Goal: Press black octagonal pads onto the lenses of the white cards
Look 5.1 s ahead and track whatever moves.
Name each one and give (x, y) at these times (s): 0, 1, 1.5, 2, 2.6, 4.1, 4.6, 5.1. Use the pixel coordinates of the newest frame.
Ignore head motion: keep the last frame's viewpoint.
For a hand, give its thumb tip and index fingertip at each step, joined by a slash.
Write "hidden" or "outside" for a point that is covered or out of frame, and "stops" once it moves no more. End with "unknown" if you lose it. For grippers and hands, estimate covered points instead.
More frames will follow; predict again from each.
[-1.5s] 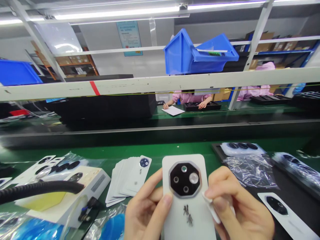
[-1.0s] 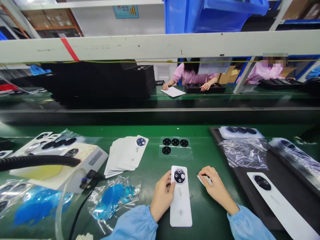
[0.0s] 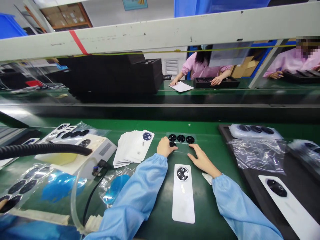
black octagonal pad: (173, 145) (180, 171) (183, 172) (184, 171) (184, 171) (184, 164) stops
left hand: (173, 143)/(170, 141) (179, 178)/(181, 161) (181, 180)/(185, 164) (182, 179)/(186, 164) (183, 179)/(188, 164) (182, 176)/(188, 159) stops
right hand: (190, 153)/(188, 146) (193, 171)/(189, 158) (186, 191)/(186, 165) (186, 191)/(185, 165) (186, 191)/(185, 164) (186, 184)/(188, 159) stops

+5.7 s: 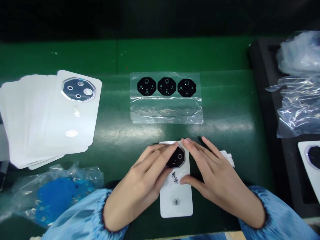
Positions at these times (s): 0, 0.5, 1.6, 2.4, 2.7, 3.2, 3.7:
right hand: (180, 180)/(184, 142) (180, 181)/(182, 142) (179, 182)/(182, 143) (179, 181)/(181, 144) (180, 180)/(182, 143) (181, 180)/(179, 146) (185, 171)/(168, 161)

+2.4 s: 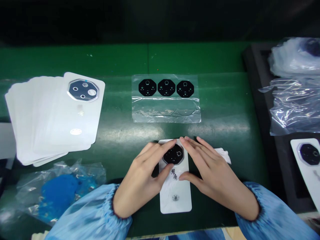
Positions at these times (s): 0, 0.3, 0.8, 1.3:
right hand: (178, 177)/(180, 141) (179, 176)/(181, 141) (180, 176)/(178, 144) (184, 168)/(168, 158)

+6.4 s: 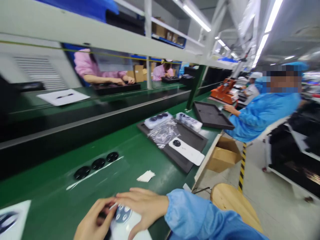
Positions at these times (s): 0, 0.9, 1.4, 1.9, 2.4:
white card with octagonal lens: (186, 151) (186, 151) (187, 149) (171, 156) (88, 180)
white card with octagonal lens: (127, 227) (129, 214) stops
black octagonal pad: (177, 143) (177, 143) (178, 140) (160, 139) (69, 178)
right hand: outside/(115, 198) (157, 174)/(157, 155) (190, 147)/(191, 145) (176, 153)/(177, 154) (112, 167)/(115, 171)

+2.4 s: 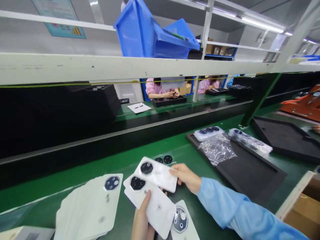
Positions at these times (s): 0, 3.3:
white card with octagonal lens: (157, 174) (181, 136)
black octagonal pad: (146, 167) (172, 132)
white card with black pad: (151, 203) (145, 145)
left hand: (153, 190)/(151, 184) (123, 192)/(129, 186)

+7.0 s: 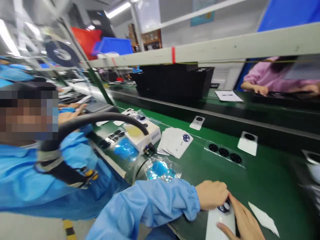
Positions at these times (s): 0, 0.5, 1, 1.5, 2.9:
blue protective lens film: (225, 206) (225, 210) (165, 173) hidden hidden
left hand: (224, 196)/(223, 195) (221, 213)/(221, 217) (169, 176)/(170, 174) (172, 176)/(173, 167) (222, 217)/(224, 192)

